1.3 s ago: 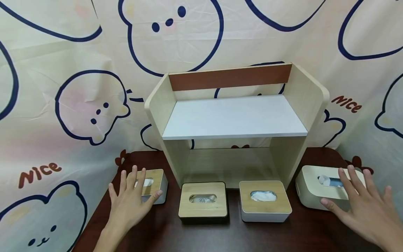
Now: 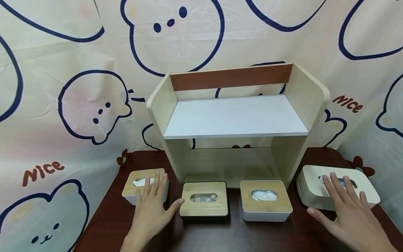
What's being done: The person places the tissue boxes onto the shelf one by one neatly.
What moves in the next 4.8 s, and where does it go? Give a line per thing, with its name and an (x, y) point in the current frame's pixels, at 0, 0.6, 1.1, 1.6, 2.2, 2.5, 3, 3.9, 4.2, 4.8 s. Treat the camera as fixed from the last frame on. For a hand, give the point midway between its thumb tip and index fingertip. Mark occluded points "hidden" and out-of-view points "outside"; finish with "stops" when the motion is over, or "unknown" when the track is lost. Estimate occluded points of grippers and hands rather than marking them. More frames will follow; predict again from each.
white tissue box with bamboo lid: (266, 200) (266, 200) (266, 200) (266, 200) (266, 200) (266, 200) (266, 199) (265, 199) (265, 196) (261, 184)
left hand: (171, 186) (190, 187) (206, 188) (227, 193) (240, 200) (242, 202) (243, 203) (242, 204) (241, 201) (237, 188)
right hand: (312, 189) (304, 194) (293, 198) (284, 201) (280, 203) (281, 205) (282, 204) (282, 205) (282, 201) (277, 188)

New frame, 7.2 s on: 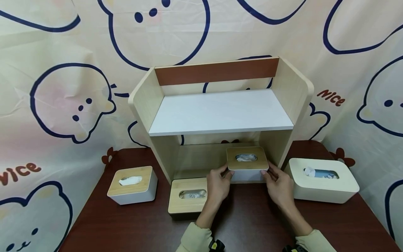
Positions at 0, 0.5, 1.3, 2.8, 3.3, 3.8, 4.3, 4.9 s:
left hand: (228, 166) (228, 165) (215, 160) (172, 185) (168, 196) (169, 203) (170, 204) (171, 200)
right hand: (261, 165) (262, 165) (261, 164) (214, 192) (211, 200) (210, 204) (210, 202) (211, 196)

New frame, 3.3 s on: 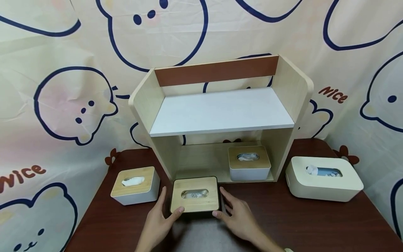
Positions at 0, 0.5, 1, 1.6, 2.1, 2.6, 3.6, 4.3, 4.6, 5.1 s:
black tissue box with bamboo lid: (195, 197) (195, 197) (195, 197) (196, 192) (198, 182) (199, 173) (199, 166) stops
left hand: (170, 196) (171, 203) (172, 204) (173, 200) (176, 190) (176, 179) (177, 171) (178, 170) (178, 172) (175, 181)
right hand: (212, 199) (211, 203) (211, 202) (213, 196) (215, 185) (215, 175) (214, 168) (213, 168) (214, 170) (214, 181)

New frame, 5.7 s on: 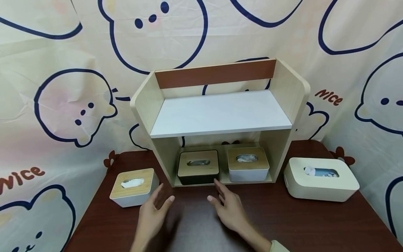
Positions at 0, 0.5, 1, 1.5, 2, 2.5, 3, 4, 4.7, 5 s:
white tissue box with bamboo lid: (134, 187) (134, 187) (134, 187) (134, 187) (134, 187) (135, 187) (138, 189) (144, 196) (156, 196) (166, 193)
left hand: (164, 189) (148, 191) (129, 196) (109, 199) (109, 195) (110, 194) (117, 198) (117, 209) (129, 206) (141, 203)
right hand: (207, 187) (193, 187) (184, 188) (171, 189) (158, 193) (151, 192) (150, 194) (158, 191) (172, 193) (183, 192)

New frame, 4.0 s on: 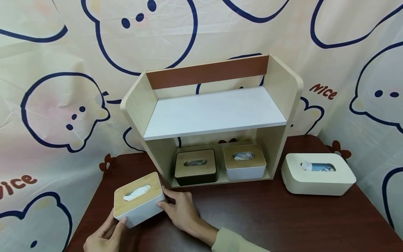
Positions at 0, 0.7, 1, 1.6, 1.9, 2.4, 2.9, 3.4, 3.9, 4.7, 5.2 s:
white tissue box with bamboo lid: (140, 200) (151, 199) (162, 196) (181, 185) (185, 178) (181, 169) (175, 161) (170, 147) (168, 126) (170, 108) (170, 108)
left hand: (114, 213) (125, 210) (137, 207) (157, 194) (160, 187) (154, 176) (146, 166) (138, 152) (137, 129) (142, 109) (142, 107)
right hand: (155, 193) (169, 195) (179, 193) (198, 186) (202, 181) (201, 174) (196, 165) (193, 149) (193, 127) (190, 107) (190, 106)

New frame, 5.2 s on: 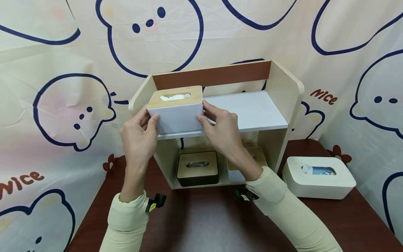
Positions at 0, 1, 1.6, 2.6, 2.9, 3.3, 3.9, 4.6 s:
left hand: (150, 107) (153, 139) (166, 159) (193, 170) (206, 171) (221, 173) (249, 180) (277, 185)
right hand: (195, 107) (209, 131) (216, 156) (234, 171) (249, 173) (267, 177) (293, 187) (333, 199)

